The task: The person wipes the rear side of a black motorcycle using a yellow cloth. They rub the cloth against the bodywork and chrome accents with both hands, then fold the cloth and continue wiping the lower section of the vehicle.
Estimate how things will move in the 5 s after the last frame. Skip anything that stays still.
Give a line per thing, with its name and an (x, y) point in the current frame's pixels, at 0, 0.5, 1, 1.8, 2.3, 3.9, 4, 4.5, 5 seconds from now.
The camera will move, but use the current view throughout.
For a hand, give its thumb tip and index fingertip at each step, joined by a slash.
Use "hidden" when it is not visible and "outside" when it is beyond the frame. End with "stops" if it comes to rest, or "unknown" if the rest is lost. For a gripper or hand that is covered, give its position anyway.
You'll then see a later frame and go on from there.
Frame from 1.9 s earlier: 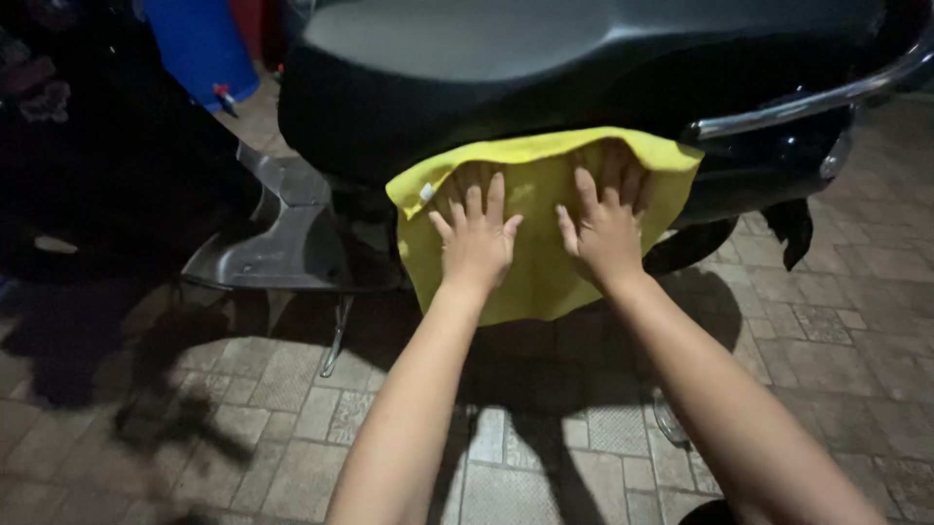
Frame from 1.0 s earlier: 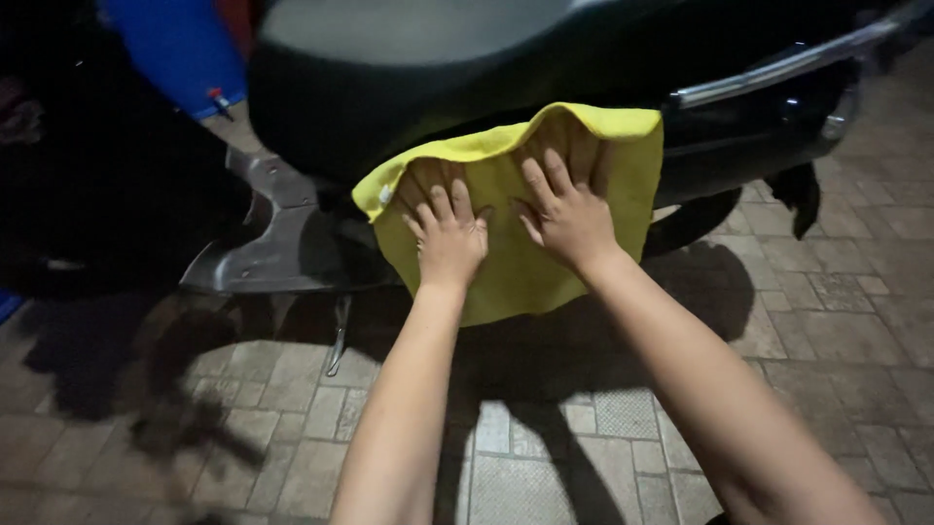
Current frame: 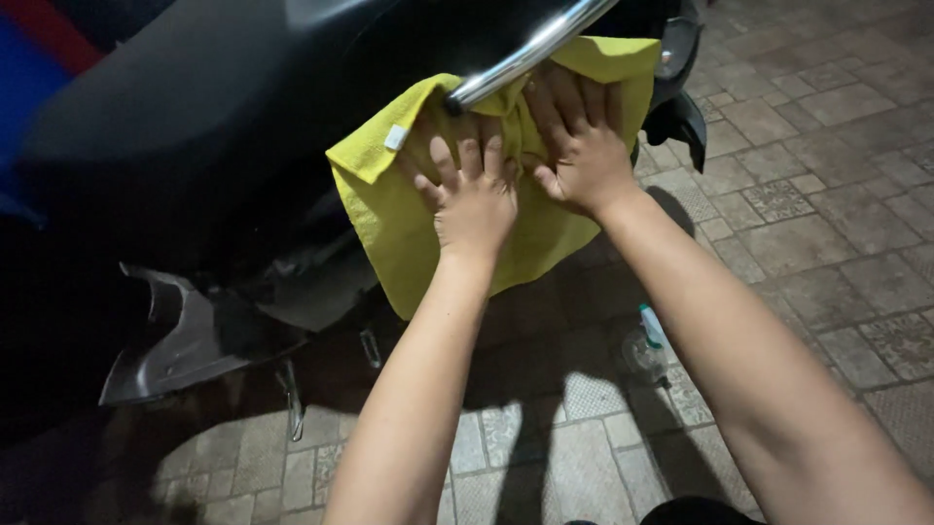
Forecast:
yellow cloth: (493, 175) (531, 167) (529, 188) (587, 154) (540, 214) (570, 202) (553, 207) (571, 189) (603, 169)
left hand: (516, 173)/(499, 127) (549, 168)/(573, 120) (506, 183)/(527, 147) (606, 129)/(602, 71) (535, 200)/(556, 150) (578, 186)/(596, 161) (549, 198)/(563, 173) (549, 186)/(553, 171) (612, 159)/(631, 101)
right hand: (524, 165)/(527, 87) (573, 146)/(603, 78) (534, 178)/(553, 127) (609, 108)/(634, 48) (538, 185)/(574, 127) (556, 173)/(600, 116) (533, 184)/(577, 121) (571, 163)/(583, 93) (609, 130)/(666, 76)

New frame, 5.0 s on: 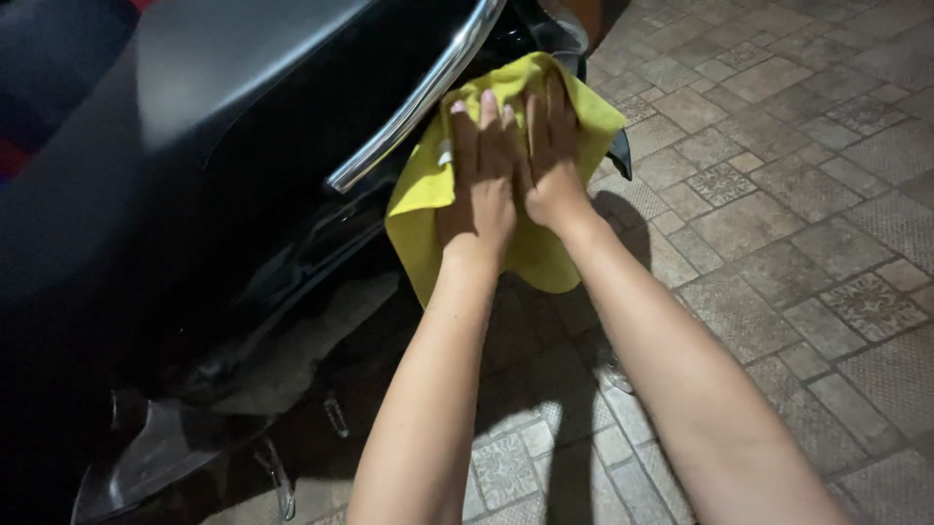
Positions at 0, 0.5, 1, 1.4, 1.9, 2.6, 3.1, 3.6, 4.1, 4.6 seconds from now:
yellow cloth: (505, 178) (465, 219) (478, 195) (499, 170) (493, 204) (458, 215) (506, 175) (463, 238) (364, 286) (423, 240)
left hand: (512, 167)/(513, 110) (442, 223)/(462, 177) (471, 197)/(466, 176) (518, 133)/(501, 77) (512, 204)/(522, 147) (448, 209)/(443, 186) (517, 174)/(513, 121) (461, 237)/(454, 193) (345, 282)/(296, 242) (426, 222)/(395, 179)
right hand: (504, 139)/(539, 80) (454, 197)/(471, 132) (469, 155)/(469, 103) (506, 95)/(520, 40) (528, 144)/(538, 109) (444, 195)/(439, 124) (504, 141)/(526, 90) (459, 222)/(478, 149) (342, 272)/(317, 223) (421, 204)/(413, 139)

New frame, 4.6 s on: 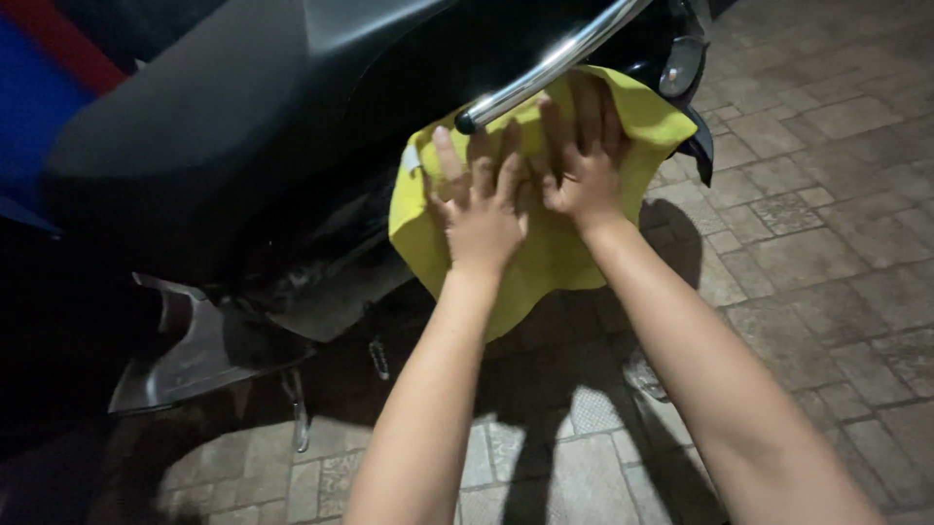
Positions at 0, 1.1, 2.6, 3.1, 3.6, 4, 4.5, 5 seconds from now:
yellow cloth: (528, 197) (399, 266) (343, 294) (345, 273) (376, 256) (355, 290) (316, 320) (289, 293)
left hand: (529, 183)/(521, 136) (380, 273)/(343, 235) (325, 283)/(266, 262) (309, 269)/(253, 225) (359, 250)/(311, 214) (338, 284)/(293, 257) (298, 308)/(230, 291) (250, 299)/(187, 258)
right hand: (535, 163)/(545, 102) (382, 256)/(369, 203) (336, 280)/(303, 229) (319, 256)/(303, 188) (368, 237)/(375, 169) (349, 270)/(343, 217) (301, 306)/(284, 252) (249, 282)/(218, 227)

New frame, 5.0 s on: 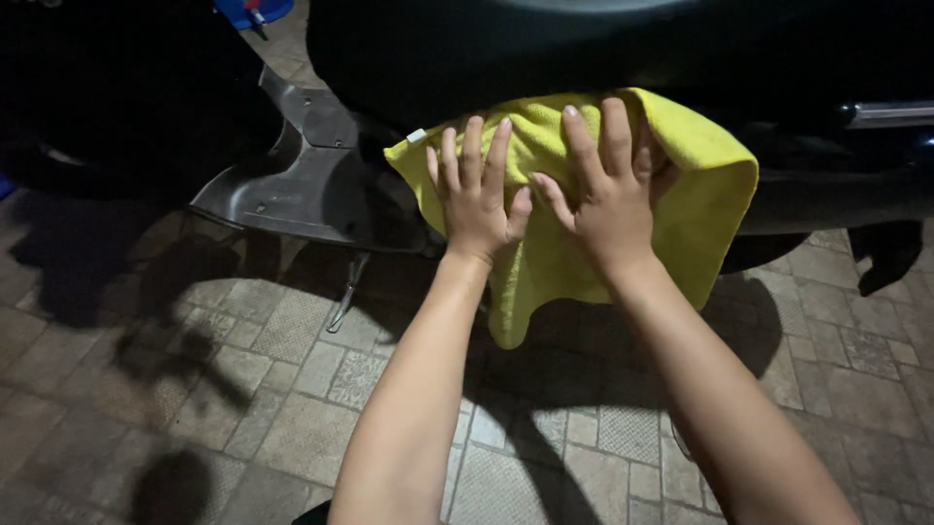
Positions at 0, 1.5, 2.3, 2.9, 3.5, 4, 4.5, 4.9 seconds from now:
yellow cloth: (575, 204) (557, 230) (600, 192) (609, 209) (543, 235) (527, 254) (555, 253) (596, 238)
left hand: (529, 191)/(507, 126) (532, 210)/(515, 164) (574, 165)/(566, 106) (598, 194)/(618, 153) (528, 217)/(512, 175) (508, 234)/(483, 203) (532, 241)/(521, 209) (596, 224)/(588, 185)
right hand: (536, 176)/(567, 113) (546, 212)/(570, 157) (592, 171)/(626, 105) (613, 190)/(658, 143) (537, 226)/(563, 177) (532, 249)/(526, 207) (559, 248)/(540, 220) (604, 222)/(645, 177)

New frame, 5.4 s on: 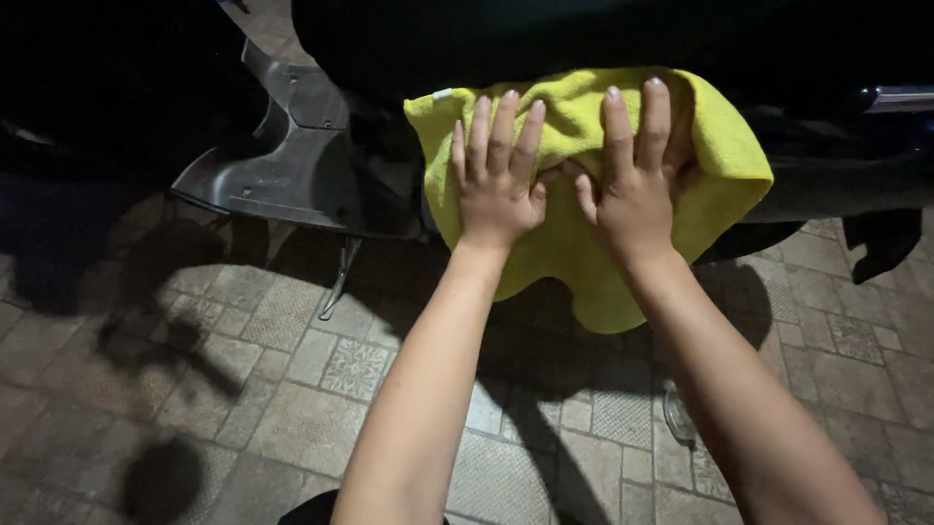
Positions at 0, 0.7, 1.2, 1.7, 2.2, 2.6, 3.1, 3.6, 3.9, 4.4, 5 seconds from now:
yellow cloth: (581, 187) (525, 231) (563, 228) (674, 174) (759, 170) (840, 178) (886, 194) (891, 219) (794, 231) (779, 206) (868, 189)
left hand: (548, 169)/(538, 108) (513, 210)/(469, 179) (557, 213)/(546, 181) (658, 176)/(652, 99) (737, 179)/(779, 89) (819, 181)/(849, 121) (875, 205)/(920, 146) (920, 221)/outside (840, 236)/(854, 195) (811, 200)/(818, 143) (882, 187)/(850, 177)
right hand: (570, 162)/(609, 96) (518, 217)/(509, 179) (575, 223)/(575, 188) (677, 169)/(738, 107) (763, 167)/(844, 100) (848, 163)/(929, 97) (913, 179)/outside (898, 210)/outside (782, 231)/(887, 192) (766, 196)/(862, 143) (889, 159)/outside

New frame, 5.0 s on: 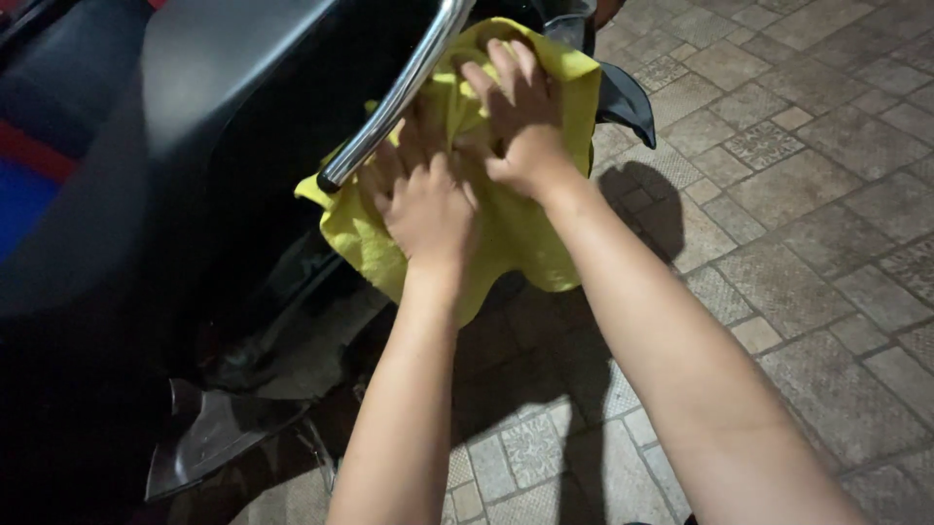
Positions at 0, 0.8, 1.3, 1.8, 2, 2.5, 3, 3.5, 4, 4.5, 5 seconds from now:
yellow cloth: (464, 172) (497, 153) (527, 168) (472, 226) (480, 221) (498, 166) (498, 206) (474, 211) (492, 190) (521, 200) (485, 243)
left hand: (464, 168)/(447, 172) (499, 170)/(493, 172) (555, 144)/(545, 93) (478, 211)/(467, 164) (463, 199)/(455, 153) (488, 158)/(490, 93) (509, 175)/(519, 129) (471, 195)/(463, 144) (469, 190)/(471, 172) (532, 187)/(541, 137) (469, 238)/(474, 185)
right hand: (460, 137)/(467, 67) (501, 108)/(489, 50) (559, 92)/(579, 64) (465, 187)/(496, 124) (465, 183)/(487, 118) (521, 100)/(524, 39) (508, 164)/(544, 103) (471, 176)/(485, 113) (494, 125)/(497, 79) (531, 146)/(557, 97) (480, 206)/(504, 140)

